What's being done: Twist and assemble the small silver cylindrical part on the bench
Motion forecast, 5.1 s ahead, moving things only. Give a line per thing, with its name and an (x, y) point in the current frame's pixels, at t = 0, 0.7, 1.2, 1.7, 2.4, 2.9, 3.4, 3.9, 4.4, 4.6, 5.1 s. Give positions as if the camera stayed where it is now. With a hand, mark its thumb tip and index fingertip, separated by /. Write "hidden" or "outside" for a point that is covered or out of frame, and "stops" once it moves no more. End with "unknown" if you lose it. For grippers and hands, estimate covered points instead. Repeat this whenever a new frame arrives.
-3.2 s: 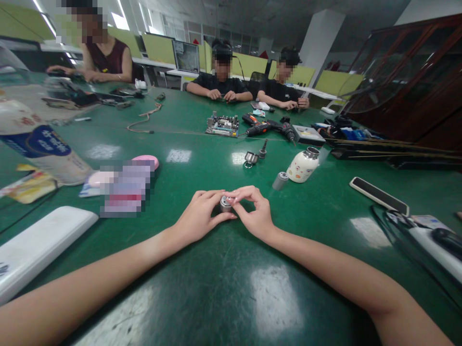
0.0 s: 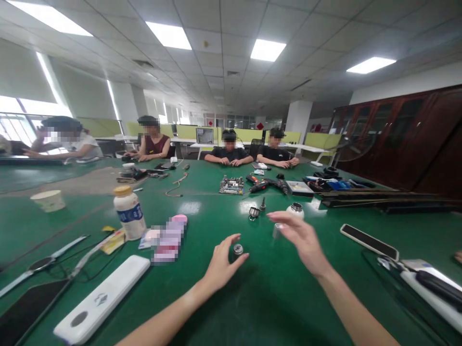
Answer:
small silver cylindrical part: (238, 251) (236, 265) (235, 267) (236, 277) (240, 268) stops
left hand: (246, 255)/(242, 236) (236, 268)/(238, 256) (234, 268)/(238, 258) (232, 281)/(237, 266) (242, 264)/(239, 260) stops

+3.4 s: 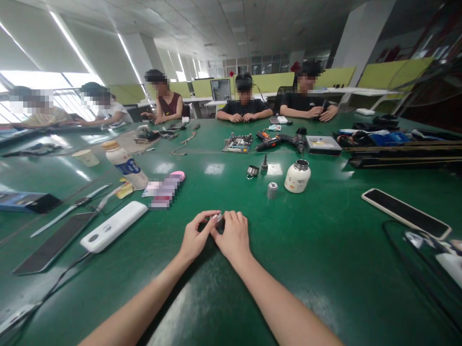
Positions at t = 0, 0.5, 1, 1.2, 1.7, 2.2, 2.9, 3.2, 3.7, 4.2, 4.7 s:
small silver cylindrical part: (219, 221) (220, 219) (219, 219) (217, 222) (217, 220) (216, 219) (216, 215) (217, 215) (221, 210) (215, 218) (219, 225)
left hand: (217, 217)/(220, 213) (217, 217)/(221, 213) (214, 217)/(218, 212) (213, 218)/(217, 212) (213, 217)/(217, 213) (211, 216)/(216, 213) (208, 213)/(216, 209) (209, 214)/(217, 209) (214, 210)/(222, 206) (205, 221)/(213, 210) (207, 238)/(214, 217)
right hand: (214, 223)/(221, 222) (215, 224)/(221, 220) (214, 225)/(222, 220) (213, 225)/(221, 221) (212, 226)/(220, 219) (210, 228)/(218, 219) (208, 223)/(219, 214) (210, 222)/(220, 214) (217, 218)/(226, 212) (213, 221)/(220, 216) (213, 228)/(218, 221)

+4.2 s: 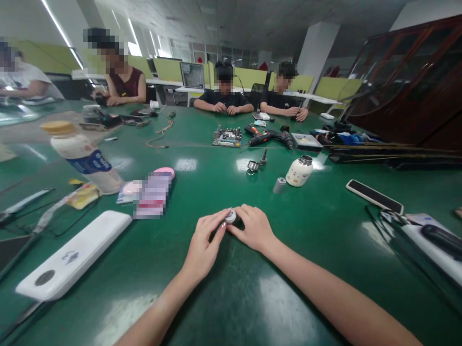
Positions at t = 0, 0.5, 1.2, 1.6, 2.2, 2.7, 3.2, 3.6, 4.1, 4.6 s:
small silver cylindrical part: (230, 218) (235, 224) (230, 221) (224, 212) (223, 212) (221, 208) (222, 200) (228, 195) (221, 195) (222, 197)
left hand: (226, 224)/(232, 210) (227, 242)/(234, 218) (228, 222)/(231, 212) (217, 206)/(221, 205) (219, 205)/(222, 205) (219, 204)/(221, 204) (218, 193)/(221, 196) (214, 194)/(215, 194) (216, 189)/(219, 187) (218, 190)/(222, 188)
right hand: (226, 222)/(231, 215) (230, 230)/(232, 221) (227, 223)/(233, 219) (220, 216)/(225, 213) (219, 215)/(223, 213) (217, 211)/(218, 210) (216, 205)/(222, 203) (221, 199)/(230, 197) (220, 202)/(221, 195) (219, 204)/(221, 198)

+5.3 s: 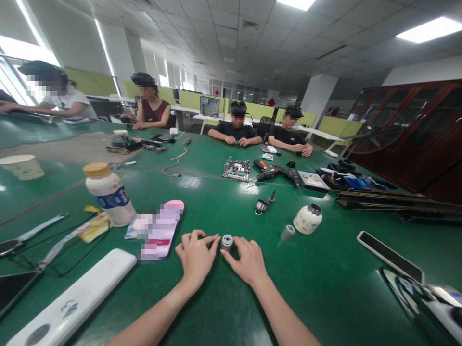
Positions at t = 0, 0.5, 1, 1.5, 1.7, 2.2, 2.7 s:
left hand: (216, 238)/(217, 239) (227, 240)/(229, 236) (226, 239)/(230, 236) (215, 234)/(217, 232) (218, 237)/(218, 235) (226, 236)/(229, 230) (227, 237)/(229, 233)
right hand: (224, 250)/(230, 246) (226, 249)/(230, 246) (226, 249)/(230, 246) (225, 247)/(230, 237) (226, 246)/(232, 235) (227, 246)/(231, 237) (224, 249)/(229, 238)

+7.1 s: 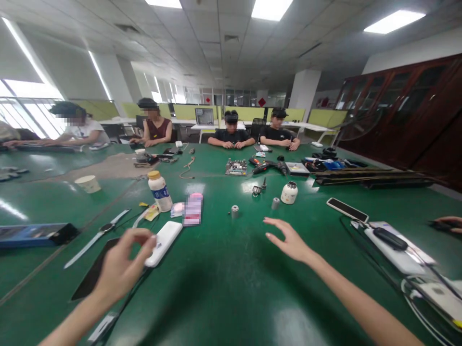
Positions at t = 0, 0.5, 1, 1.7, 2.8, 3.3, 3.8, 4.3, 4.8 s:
left hand: (149, 244)/(149, 243) (227, 216)/(228, 208) (229, 215)/(230, 216) (232, 208)/(233, 209) (227, 211)/(227, 212) (227, 221)/(227, 218) (228, 210)/(228, 213) (236, 211)/(237, 211) (235, 212)/(239, 206)
right hand: (267, 235)/(263, 222) (232, 217)/(233, 209) (232, 218)/(234, 214) (229, 220)/(231, 214) (233, 220)/(235, 216) stops

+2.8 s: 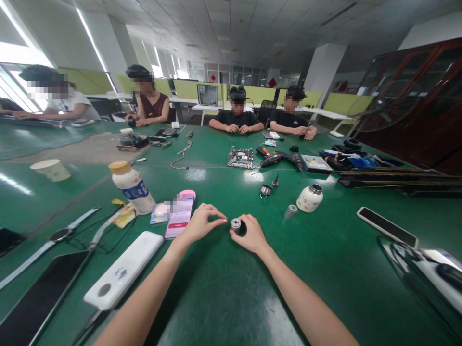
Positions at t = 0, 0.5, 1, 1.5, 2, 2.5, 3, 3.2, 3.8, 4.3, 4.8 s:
left hand: (226, 221)/(226, 221) (225, 233)/(226, 228) (227, 220)/(227, 223) (238, 223)/(240, 223) (237, 224)/(242, 216) (240, 224)/(241, 223) (234, 220)/(238, 213) (227, 221)/(230, 214) (228, 232)/(232, 225) (237, 223)/(239, 221) (235, 223)/(239, 221)

